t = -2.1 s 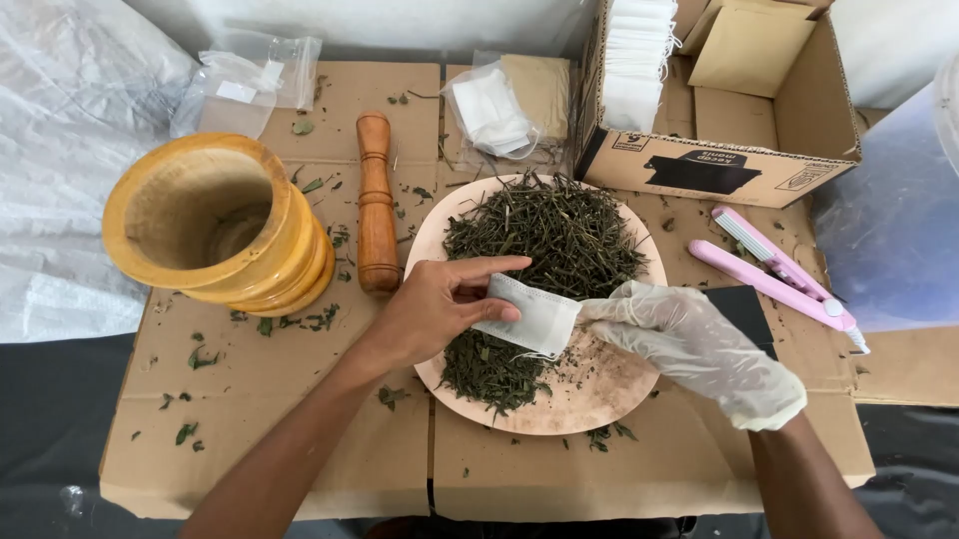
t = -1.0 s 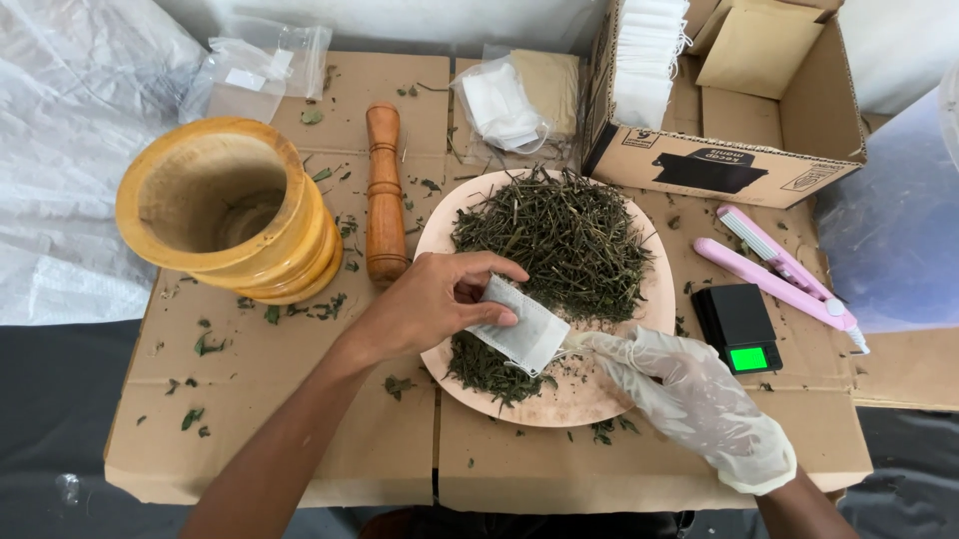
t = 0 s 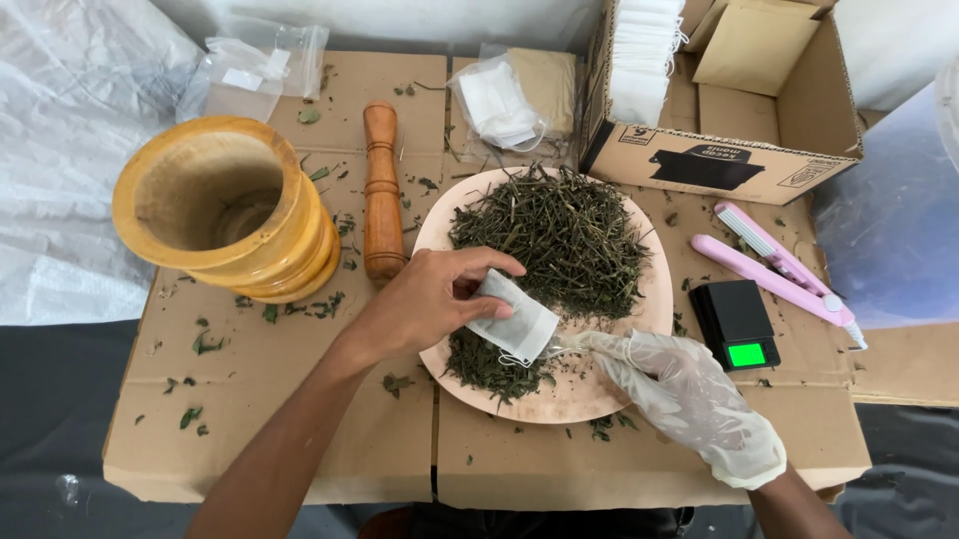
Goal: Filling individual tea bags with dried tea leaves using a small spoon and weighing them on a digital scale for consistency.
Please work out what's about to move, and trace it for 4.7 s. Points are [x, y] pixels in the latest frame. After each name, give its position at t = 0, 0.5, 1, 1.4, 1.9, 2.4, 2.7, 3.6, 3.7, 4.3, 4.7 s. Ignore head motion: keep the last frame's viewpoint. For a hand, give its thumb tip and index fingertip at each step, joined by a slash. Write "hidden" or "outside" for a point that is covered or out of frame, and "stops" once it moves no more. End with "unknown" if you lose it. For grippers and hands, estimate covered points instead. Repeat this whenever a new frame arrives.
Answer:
white drawstring tea bag: [512, 316] [512, 308] [510, 306] [508, 305] [514, 305] [510, 309] [501, 299] [506, 300] [503, 293] [506, 303] [499, 292]
clear plastic spoon: [568, 346] [574, 348] [571, 346] [562, 338] [559, 337] [555, 340] [566, 344] [560, 333] [555, 328] [555, 334] [565, 343]
left hand: [511, 313]/[523, 275] [508, 303]/[517, 269] [511, 298]/[521, 268] [517, 301]/[531, 267] [520, 297]/[531, 262] [521, 303]/[527, 260] [515, 294]/[518, 257] [517, 293]/[522, 256] [514, 285]/[515, 251] [515, 291]/[517, 249] [507, 282]/[508, 249]
right hand: [601, 365]/[587, 345] [618, 367]/[593, 337] [618, 360]/[598, 336] [610, 357]/[584, 330] [592, 356]/[566, 328] [590, 361]/[571, 334] [606, 363]/[588, 351] [596, 355]/[582, 326] [590, 353]/[577, 329] [589, 355]/[568, 330] [610, 363]/[599, 340]

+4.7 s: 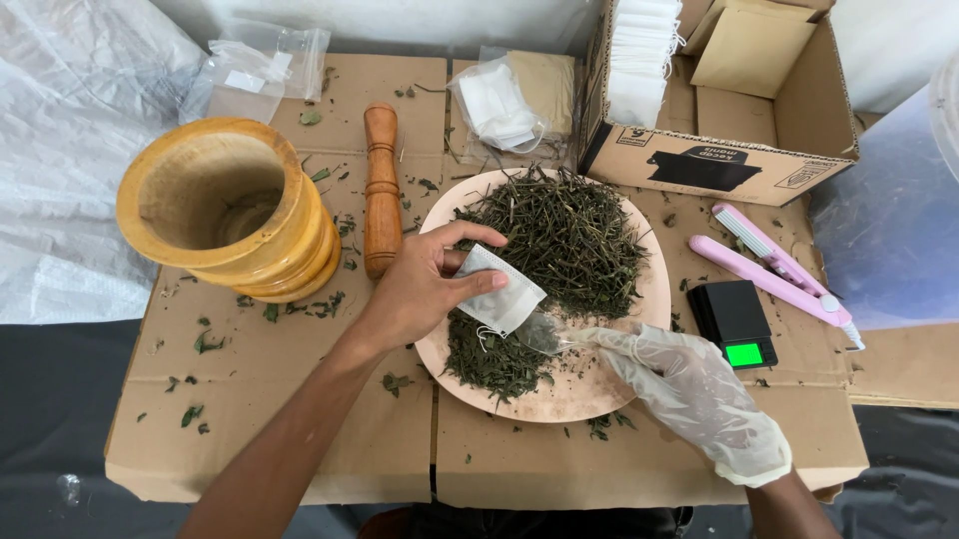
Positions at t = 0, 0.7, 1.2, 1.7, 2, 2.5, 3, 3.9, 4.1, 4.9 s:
white drawstring tea bag: [499, 290] [502, 290] [502, 296] [493, 281] [490, 274] [489, 269] [490, 270] [495, 274] [498, 280] [551, 273]
clear plastic spoon: [565, 341] [574, 333] [560, 333] [587, 314] [567, 303] [560, 308] [563, 312] [569, 308] [570, 313] hidden
left hand: [507, 280]/[508, 248] [508, 277]/[508, 246] [512, 284]/[512, 246] [500, 270]/[499, 234] [495, 260]/[492, 234] [493, 254]/[491, 231] [495, 255]/[491, 234] [495, 261]/[488, 243] [501, 261]/[491, 247] [531, 281]/[537, 270]
right hand: [610, 362]/[599, 339] [612, 355]/[598, 330] [579, 357]/[577, 328] [614, 350]/[606, 315] [588, 331]/[578, 298] [567, 335]/[559, 319] [593, 336]/[584, 305] [565, 334]/[572, 285] [559, 337]/[569, 280] [551, 270]/[552, 240]

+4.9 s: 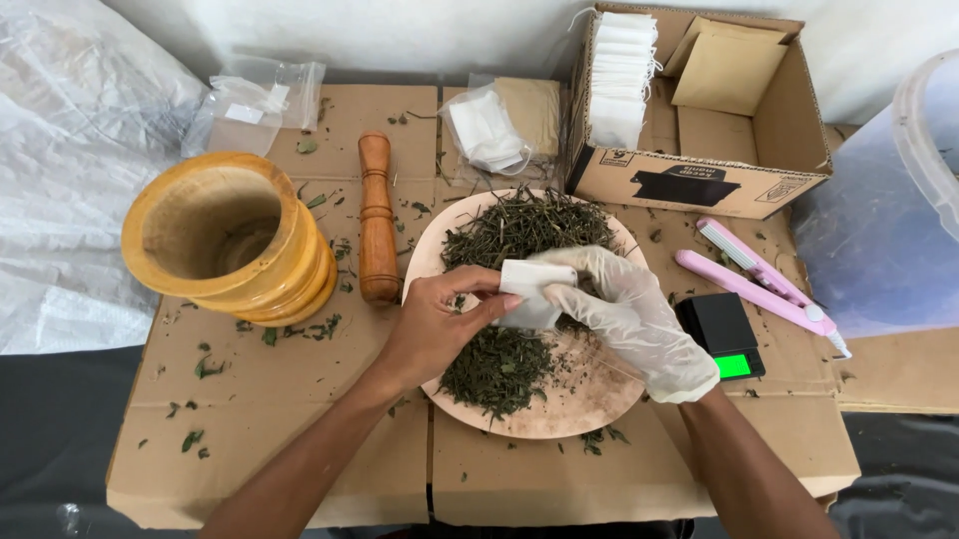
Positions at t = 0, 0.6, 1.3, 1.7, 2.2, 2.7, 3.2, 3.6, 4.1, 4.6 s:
white drawstring tea bag: [535, 293] [551, 275] [538, 274] [556, 295] [569, 278] [553, 275] [551, 273] [540, 278] [544, 281] [544, 273]
left hand: [516, 301]/[521, 290] [527, 286]/[527, 287] [514, 279]/[511, 286] [524, 290]/[531, 274] [538, 307]/[535, 268] [529, 297]/[527, 298] [533, 301]/[523, 299] [541, 320]/[522, 302] [528, 306]/[518, 302] [532, 310]/[528, 298]
right hand: [534, 291]/[535, 262] [552, 292]/[557, 269] [545, 313]/[519, 293] [539, 329]/[540, 298] [542, 311]/[539, 286] [574, 304]/[534, 282] [527, 331]/[535, 301] [535, 319]/[539, 278] [536, 315]/[536, 280] [539, 304]/[535, 283]

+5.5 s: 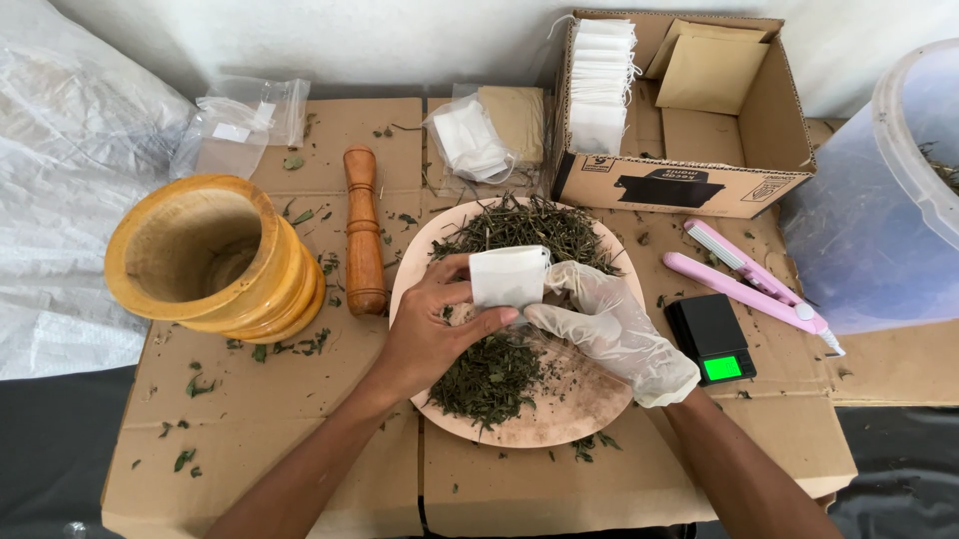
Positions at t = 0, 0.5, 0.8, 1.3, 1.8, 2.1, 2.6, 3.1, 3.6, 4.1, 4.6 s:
white drawstring tea bag: [509, 280] [531, 260] [540, 270] [529, 281] [521, 274] [514, 282] [530, 303] [559, 286] [526, 277] [534, 279] [538, 274]
right hand: [547, 305]/[516, 286] [533, 341]/[535, 283] [532, 314]/[511, 287] [540, 285]/[529, 292] [531, 308]/[530, 294] [526, 324]/[526, 297] [514, 335]/[519, 299] [515, 332]/[516, 304] [519, 334]/[517, 292] [524, 329]/[515, 304] [509, 332]/[516, 288]

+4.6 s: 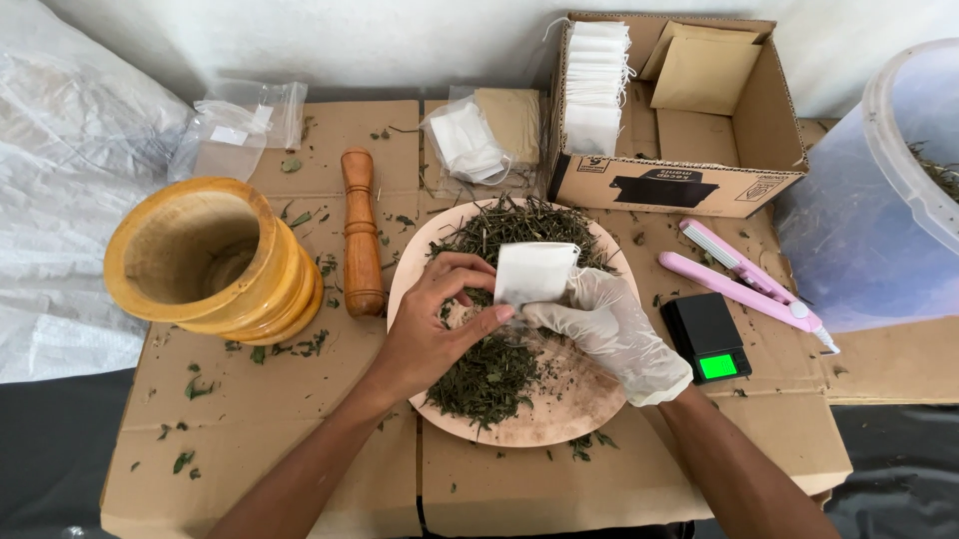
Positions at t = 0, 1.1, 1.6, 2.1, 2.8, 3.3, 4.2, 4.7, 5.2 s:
white drawstring tea bag: [533, 275] [534, 288] [530, 297] [521, 290] [517, 288] [511, 292] [506, 309] [497, 316] [495, 318]
left hand: [505, 311]/[501, 293] [506, 312]/[504, 302] [504, 310]/[497, 297] [496, 308]/[490, 309] [498, 308]/[492, 310] [496, 311]/[495, 297] [491, 298]/[486, 304] [497, 304]/[495, 300] [489, 292]/[493, 291]
right hand: [505, 334]/[512, 290] [520, 342]/[509, 313] [529, 334]/[509, 325] [520, 324]/[509, 335] [507, 341]/[505, 321] [528, 335]/[505, 314] [532, 350]/[522, 336] [528, 337]/[518, 338] [526, 352]/[518, 345]

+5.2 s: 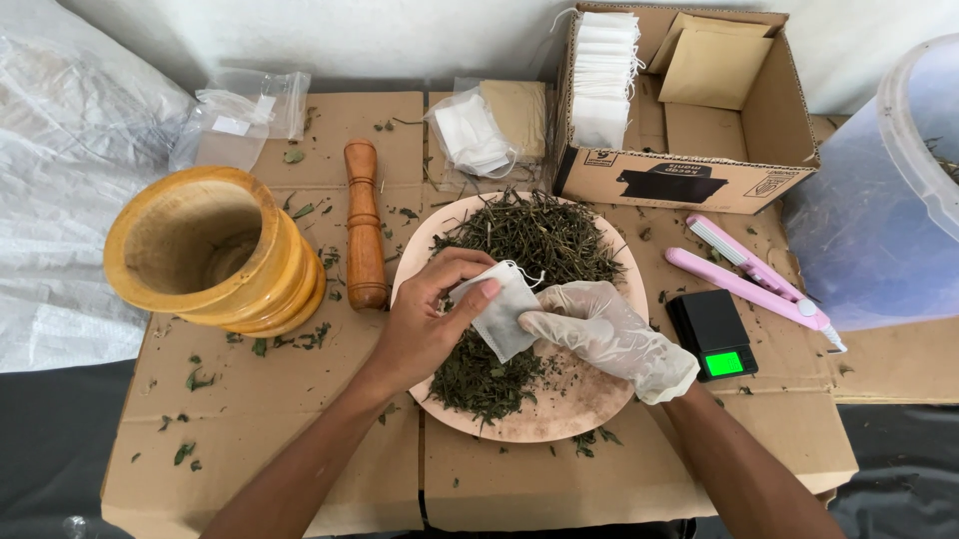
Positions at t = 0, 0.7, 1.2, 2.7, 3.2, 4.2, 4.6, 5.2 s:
white drawstring tea bag: [501, 310] [498, 313] [499, 310] [513, 271] [509, 272] [726, 297] [722, 298] [719, 298]
left hand: [495, 283]/[499, 283] [498, 290]/[500, 283] [499, 287]/[496, 281] [517, 310]/[515, 257] [508, 303]/[514, 264] [613, 318]/[616, 319] [641, 303]/[649, 302] [636, 307]/[640, 307]
right hand: [531, 345]/[523, 338] [523, 339]/[518, 333] [529, 331]/[515, 328] [522, 313]/[509, 319] [529, 303]/[505, 292] [753, 269]/[815, 245] [779, 283]/[811, 290] [745, 291]/[778, 302]

